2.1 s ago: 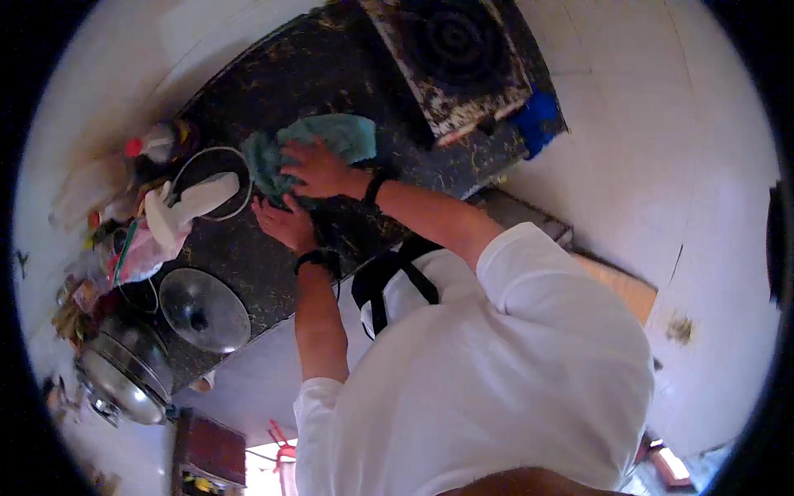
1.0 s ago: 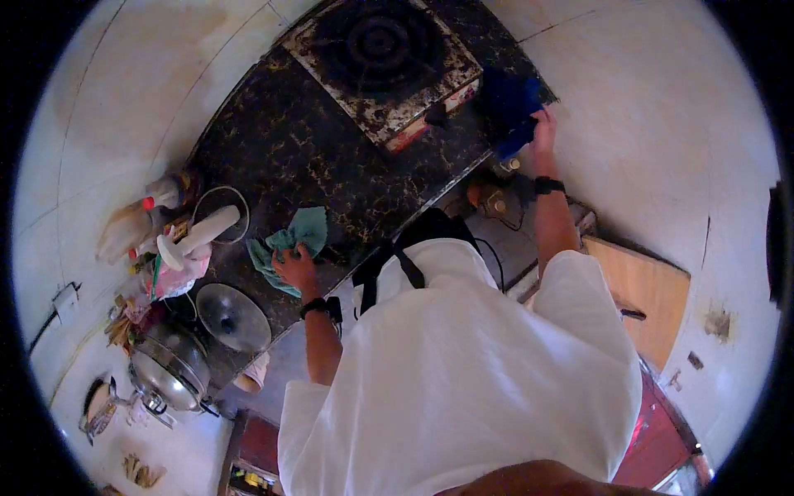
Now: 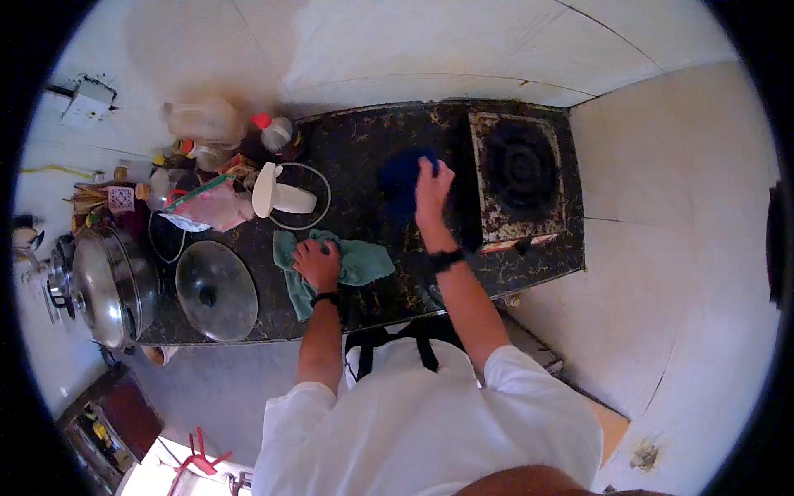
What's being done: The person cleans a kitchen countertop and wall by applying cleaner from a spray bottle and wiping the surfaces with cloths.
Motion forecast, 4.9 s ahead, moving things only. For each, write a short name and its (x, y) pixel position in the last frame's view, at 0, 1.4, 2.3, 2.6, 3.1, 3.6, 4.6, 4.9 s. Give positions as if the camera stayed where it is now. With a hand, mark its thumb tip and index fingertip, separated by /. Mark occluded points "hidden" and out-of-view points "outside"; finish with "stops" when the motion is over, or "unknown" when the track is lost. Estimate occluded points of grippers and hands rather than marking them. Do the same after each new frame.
dark blue cloth: (407, 180) (414, 84) (397, 86) (400, 96) (400, 94) (430, 77) (376, 94) (459, 51)
right hand: (422, 160)/(432, 159) (439, 63)/(462, 67) (423, 62)/(425, 62) (425, 75)/(430, 76) (415, 74)/(419, 75) (449, 61)/(467, 64) (386, 70)/(403, 60) (493, 28)/(523, 35)

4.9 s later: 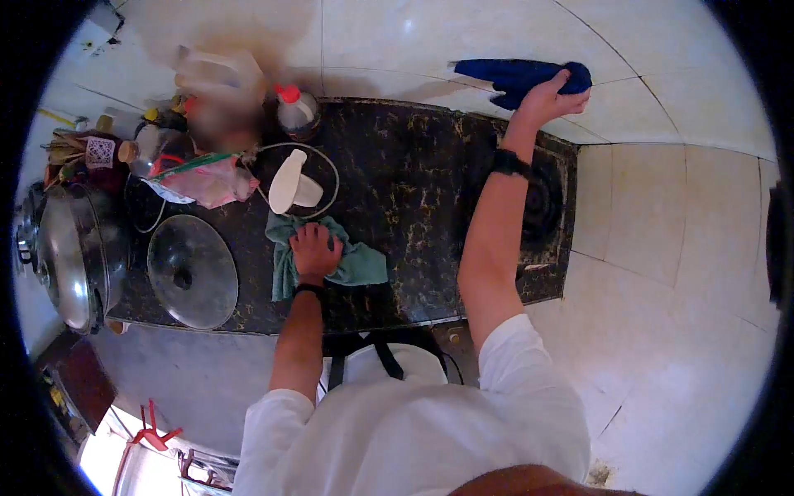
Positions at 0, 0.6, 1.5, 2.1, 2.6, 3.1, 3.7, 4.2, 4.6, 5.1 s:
green cloth: (325, 257) (327, 255) (326, 255) (326, 256) (326, 259) (317, 256) (319, 255) (320, 255) (309, 260) (291, 296)
dark blue cloth: (521, 78) (479, 98) (468, 109) (489, 119) (474, 109) (407, 131) (433, 121) (446, 130) (360, 183) (388, 286)
left hand: (335, 239)/(323, 231) (334, 239)/(322, 233) (334, 237)/(322, 231) (335, 237)/(323, 230) (333, 238)/(322, 230) (332, 238)/(321, 231) (332, 236)/(320, 230) (333, 238)/(321, 230) (330, 239)/(318, 229) (317, 292)/(295, 277)
right hand: (567, 71)/(587, 85) (506, 86)/(515, 89) (493, 97)/(499, 98) (502, 99)/(513, 101) (492, 83)/(513, 90) (397, 139)/(412, 121) (423, 127)/(435, 113) (446, 126)/(456, 109) (358, 189)/(352, 168) (396, 290)/(394, 259)

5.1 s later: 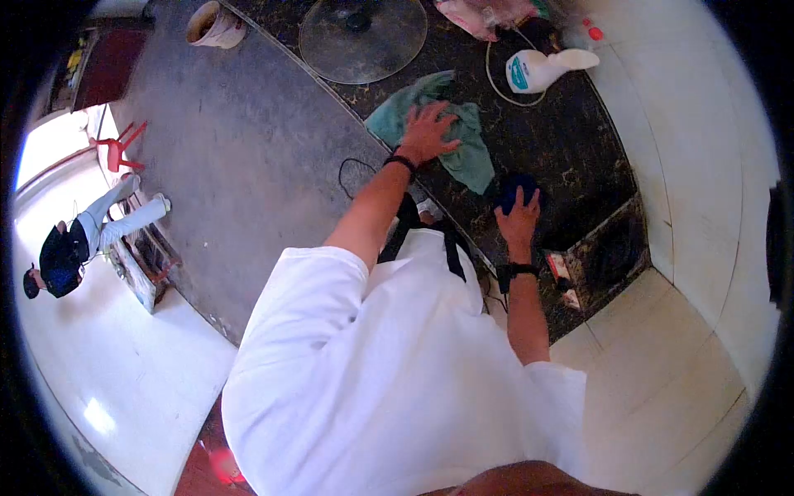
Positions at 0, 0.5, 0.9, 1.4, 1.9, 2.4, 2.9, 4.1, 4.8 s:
green cloth: (434, 126) (430, 154) (444, 177) (432, 161) (440, 177) (404, 130) (395, 134) (264, 31) (246, 16)
dark blue cloth: (516, 192) (512, 259) (533, 297) (540, 315) (540, 315) hidden hidden hidden hidden
left hand: (457, 144)/(454, 119) (447, 179)/(451, 149) (448, 212)/(470, 190) (440, 186)/(441, 159) (417, 193)/(435, 173) (367, 151)/(374, 134) (350, 149)/(352, 143) (256, 44)/(256, 31) (253, 28)/(261, 11)
right hand: (500, 206)/(523, 186) (496, 271)/(513, 254) (525, 301)/(541, 289) (506, 280)/(517, 268) (449, 222)/(451, 201) (390, 137)/(407, 119) (408, 147)/(417, 140) (263, 26)/(274, 28) (261, 29)/(264, 21)

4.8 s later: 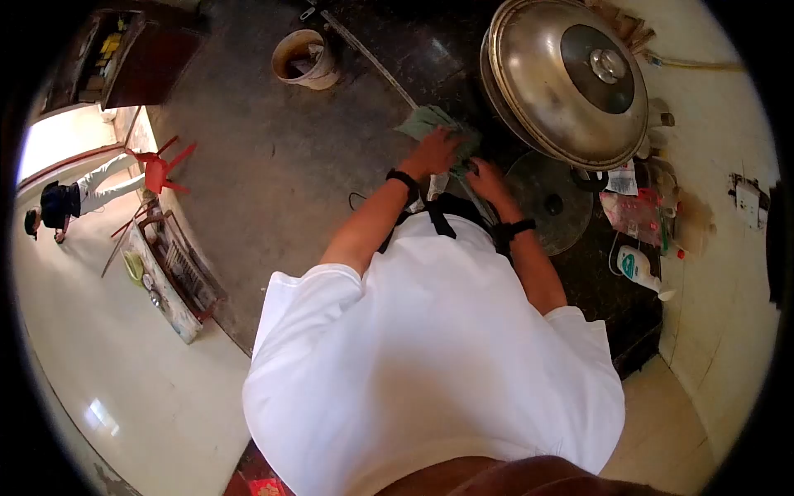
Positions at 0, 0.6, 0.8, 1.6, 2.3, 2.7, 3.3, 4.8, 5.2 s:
green cloth: (440, 131) (461, 138) (458, 129) (444, 113) (442, 101) (431, 104) (417, 103) (423, 37) (434, 52)
left hand: (451, 155)/(464, 137) (450, 150)/(473, 141) (446, 136)/(463, 121) (416, 124)/(438, 113) (436, 127)/(445, 117) (401, 126)/(420, 123) (416, 149)/(423, 138) (381, 60)/(400, 47) (378, 69)/(400, 65)
right hand: (469, 170)/(470, 156) (477, 188)/(481, 171) (474, 187)/(477, 168) (448, 140)/(468, 143) (451, 138)/(461, 140) (429, 121)/(451, 106) (431, 119)/(438, 103) (400, 53)/(421, 34) (410, 58)/(447, 48)

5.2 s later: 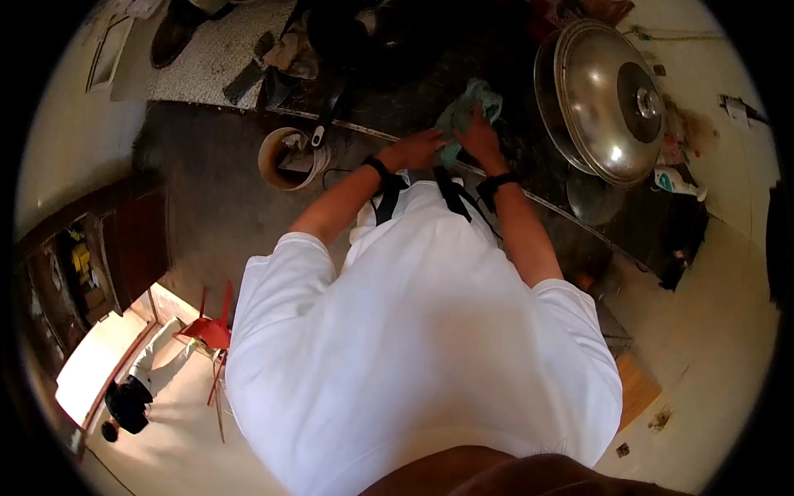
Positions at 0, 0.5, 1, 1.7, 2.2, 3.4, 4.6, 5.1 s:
green cloth: (469, 114) (443, 123) (512, 167) (471, 143) (535, 188) (518, 171) (521, 176) (526, 179)
left hand: (429, 157)/(447, 143) (411, 126)/(403, 97) (490, 152)/(499, 126) (434, 138)/(413, 135) (503, 167)/(506, 161) (486, 178)/(496, 164) (505, 172)/(506, 149) (514, 190)/(502, 177)
right hand: (452, 131)/(476, 103) (435, 158)/(437, 131) (512, 215)/(531, 200) (497, 198)/(505, 165) (545, 230)/(566, 221) (507, 189)/(510, 184) (511, 195)/(527, 193) (517, 208)/(531, 196)

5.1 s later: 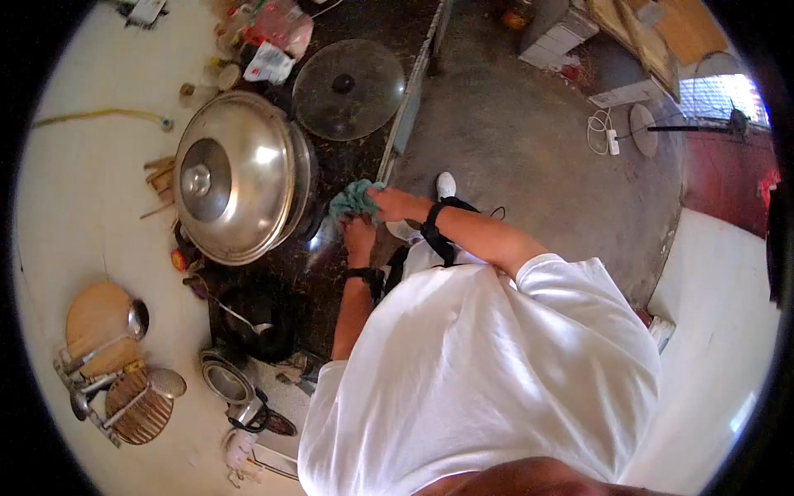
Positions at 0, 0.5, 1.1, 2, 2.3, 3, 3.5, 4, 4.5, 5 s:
green cloth: (355, 200) (416, 119) (429, 40) (396, 12) outside (414, 4) (409, 1) outside outside outside
left hand: (369, 210)/(362, 217) (407, 127)/(404, 134) (413, 32)/(425, 45) (421, 18)/(398, 16) outside (412, 16)/(400, 8) (419, 18)/(407, 9) outside outside outside
right hand: (383, 212)/(372, 191) (433, 138)/(431, 120) (429, 53)/(441, 34) (423, 22)/(404, 13) outside outside (426, 11)/outside (440, 7)/outside outside outside

